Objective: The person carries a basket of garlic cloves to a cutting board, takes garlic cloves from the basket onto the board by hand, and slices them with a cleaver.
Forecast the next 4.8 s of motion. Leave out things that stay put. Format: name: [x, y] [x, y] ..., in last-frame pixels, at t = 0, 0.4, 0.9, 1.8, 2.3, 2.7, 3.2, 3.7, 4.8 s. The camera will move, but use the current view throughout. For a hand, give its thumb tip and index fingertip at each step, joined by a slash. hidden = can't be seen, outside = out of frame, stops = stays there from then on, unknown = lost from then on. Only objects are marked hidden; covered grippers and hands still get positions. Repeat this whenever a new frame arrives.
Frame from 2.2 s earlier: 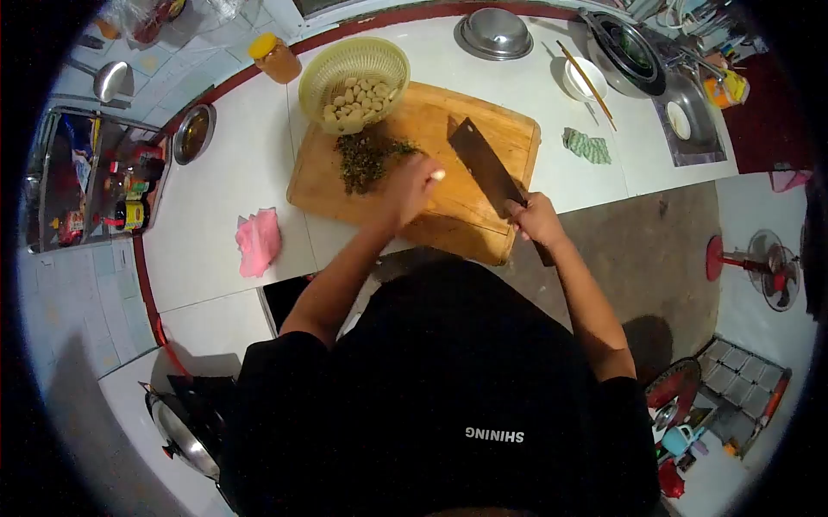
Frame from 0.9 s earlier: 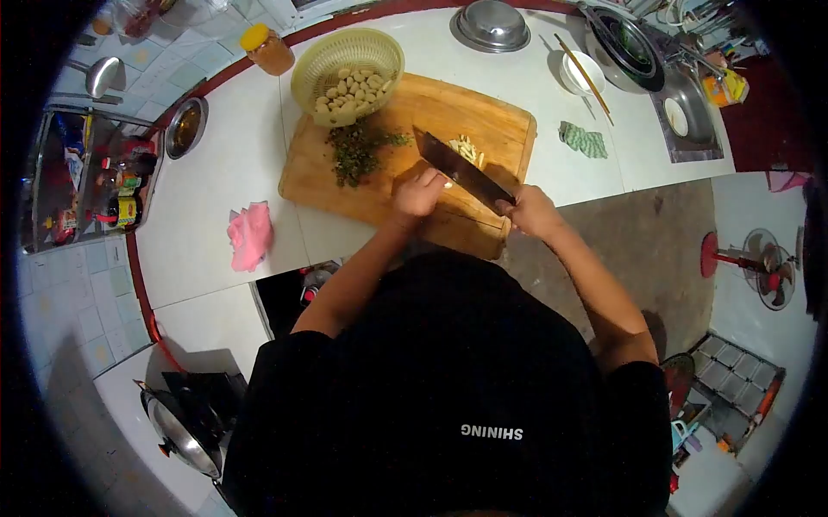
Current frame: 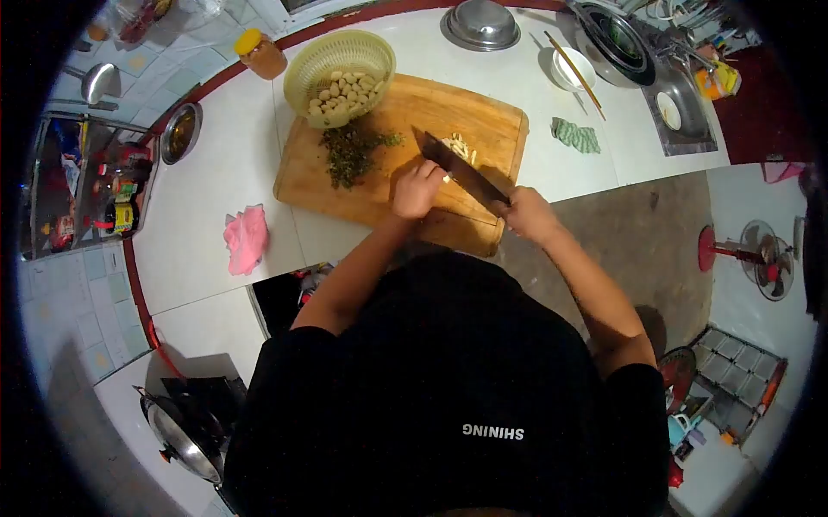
steel cleaver: [467, 174] [465, 174] [458, 174] [462, 170] [462, 170] [461, 170] [460, 174] [465, 175] [455, 186]
left hand: [436, 182]/[443, 175] [437, 183]/[443, 173] [435, 182]/[443, 174] [442, 177]/[444, 172] [440, 177]/[443, 172] [433, 182]/[442, 173] [367, 91]/[366, 87] [330, 81]/[323, 76] [434, 195]/[439, 186]
right hand: [495, 202]/[505, 206] [490, 203]/[500, 200] [484, 201]/[496, 200] [486, 204]/[495, 203] [481, 203]/[489, 205] [482, 199]/[487, 187] [485, 203]/[489, 205] [488, 204]/[496, 217] [483, 214]/[492, 213]

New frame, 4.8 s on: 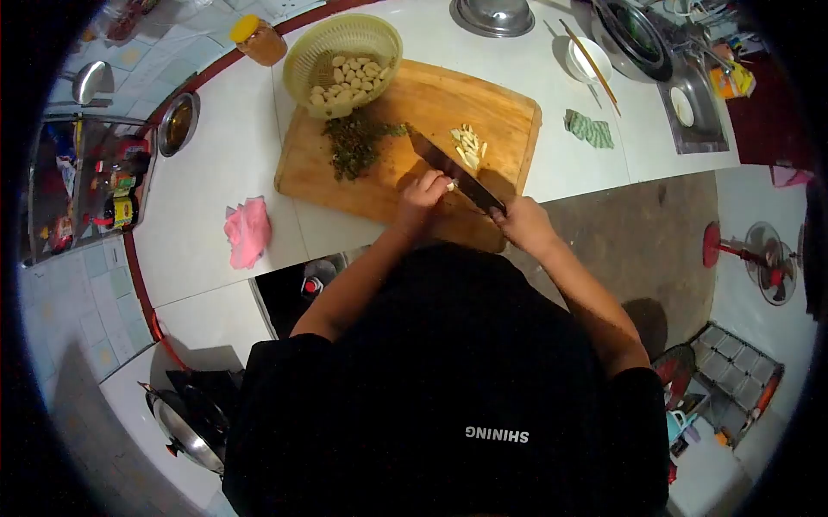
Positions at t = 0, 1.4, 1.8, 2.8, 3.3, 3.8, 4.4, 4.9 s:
steel cleaver: [464, 181] [462, 171] [472, 172] [462, 170] [473, 167] [465, 166] [458, 166] [468, 162]
left hand: [442, 190]/[447, 180] [442, 189]/[448, 179] [442, 187]/[448, 177] [442, 188]/[446, 179] [447, 179]/[450, 169] [444, 181]/[449, 174] [441, 178]/[446, 173] [419, 136]/[421, 130]
right hand: [492, 211]/[502, 210] [487, 206]/[488, 193] [495, 207]/[500, 201] [489, 204]/[504, 206] [494, 201]/[499, 193] [491, 201]/[498, 199] [483, 200]/[486, 178] [488, 194]/[489, 184]

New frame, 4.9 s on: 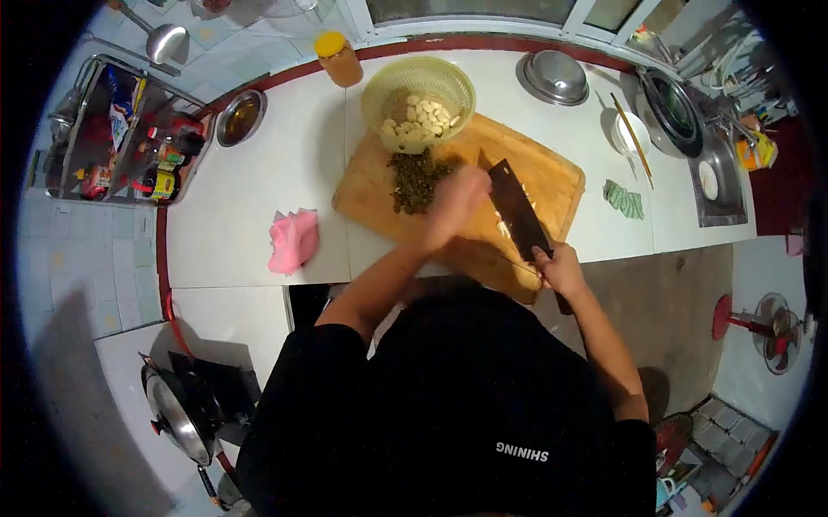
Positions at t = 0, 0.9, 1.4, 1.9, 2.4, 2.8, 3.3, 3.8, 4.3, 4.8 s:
steel cleaver: [520, 217] [511, 237] [522, 218] [514, 230] [510, 226] [507, 220] [509, 229] [508, 221] [514, 227] [511, 234]
peeled garlic clove: hidden [455, 115] [501, 223] [499, 226] [498, 227] [496, 230] [495, 231] [494, 232] hidden hidden
left hand: [483, 187]/[486, 181] [451, 117]/[449, 113] [490, 225]/[497, 221] [487, 228]/[493, 224] [487, 228]/[492, 225] [485, 231]/[490, 227] [484, 231]/[491, 225] [483, 229]/[490, 224] [482, 232]/[489, 226] [444, 131]/[444, 129]
right hand: [534, 248]/[535, 239] [533, 267]/[542, 279] [538, 255]/[542, 261] [535, 261]/[541, 258] [530, 257]/[537, 255] [528, 254]/[533, 250] [527, 264]/[536, 266] [525, 255]/[531, 262] [529, 268]/[531, 265] [534, 265]/[539, 276]

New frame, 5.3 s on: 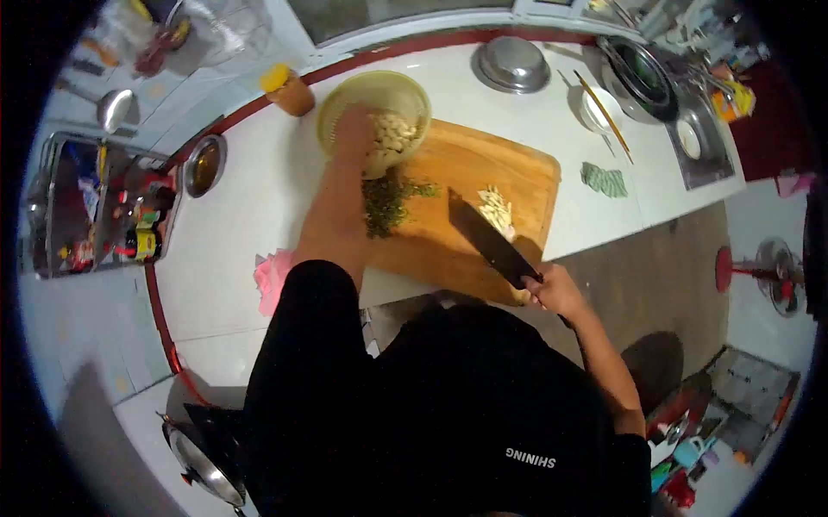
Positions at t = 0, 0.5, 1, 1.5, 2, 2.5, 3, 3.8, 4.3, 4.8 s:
steel cleaver: [497, 248] [511, 230] [499, 240] [497, 245] [488, 241] [488, 238] [498, 231] [487, 236] stops
peeled garlic clove: hidden [469, 222] [475, 245] stops
left hand: [367, 118]/[365, 115] [467, 227]/[470, 217] [467, 250]/[472, 245] [467, 250]/[471, 245] [468, 247]/[473, 241] [466, 251]/[470, 245] [475, 247]/[476, 240] [470, 246]/[473, 238] stops
right hand: [525, 279]/[532, 288] [532, 265]/[535, 269] [530, 271]/[538, 269] [526, 277]/[532, 278] [511, 268]/[520, 267] [514, 270]/[524, 269] [515, 266]/[518, 268] [512, 268]/[520, 260] [514, 272]/[522, 266] [509, 267]/[515, 267]

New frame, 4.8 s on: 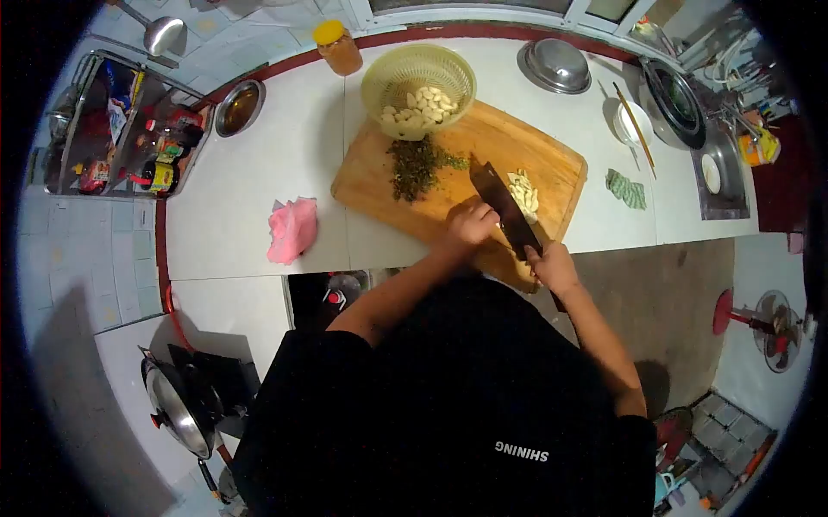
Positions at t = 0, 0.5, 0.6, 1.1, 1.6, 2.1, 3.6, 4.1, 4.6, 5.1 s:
steel cleaver: [510, 215] [518, 211] [515, 215] [531, 217] [540, 203] [540, 210] [508, 211] [515, 216] [503, 212] [507, 209]
peeled garlic clove: hidden hidden hidden hidden hidden [497, 200] [496, 223] stops
left hand: [491, 225]/[494, 219] [471, 163]/[471, 162] [434, 110]/[432, 107] [443, 104]/[444, 103] [440, 88]/[437, 86] [496, 198]/[495, 196] [485, 223]/[493, 218] stops
right hand: [528, 249]/[533, 251] [532, 246]/[535, 249] [535, 249]/[540, 263] [541, 245]/[546, 246] [546, 238]/[545, 252] [547, 246]/[546, 257] [531, 247]/[534, 245] [534, 251]/[541, 254] [524, 240]/[532, 239] [526, 244]/[530, 244]

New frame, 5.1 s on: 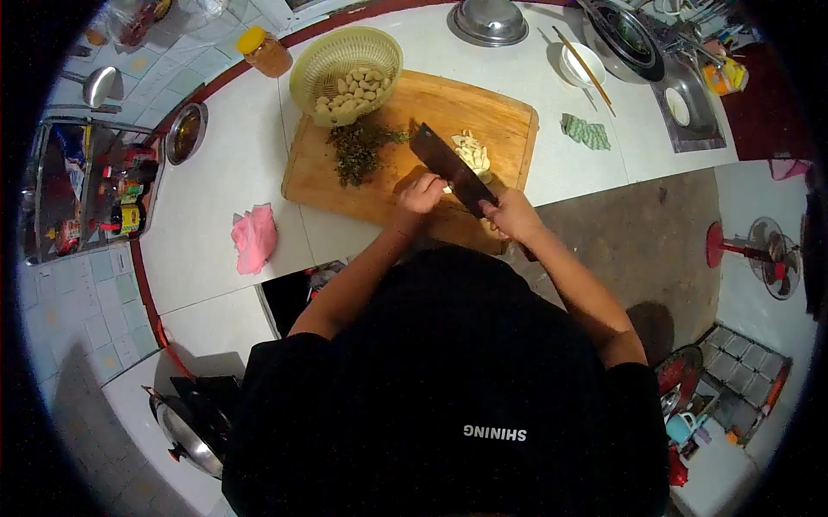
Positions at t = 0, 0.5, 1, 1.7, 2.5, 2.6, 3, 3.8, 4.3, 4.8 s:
steel cleaver: [455, 173] [458, 178] [463, 175] [460, 175] [457, 178] [451, 173] [454, 171] [456, 189] [480, 172] [474, 187]
peeled garlic clove: hidden hidden hidden hidden hidden hidden hidden hidden [413, 137] [448, 201]
left hand: [437, 192]/[442, 185] [440, 189]/[446, 182] [437, 190]/[444, 182] [436, 190]/[442, 182] [437, 191]/[442, 184] [438, 191]/[442, 184] [438, 193]/[442, 185] [351, 84]/[339, 70] [414, 142]/[415, 134] [441, 206]/[445, 196]
right hand: [481, 205]/[487, 204] [485, 207]/[491, 200] [489, 207]/[495, 200] [489, 210]/[498, 211] [485, 214]/[492, 211] [477, 206]/[485, 202] [476, 206]/[479, 196] [485, 226]/[490, 220] [496, 211]/[499, 205] [504, 219]/[513, 222]

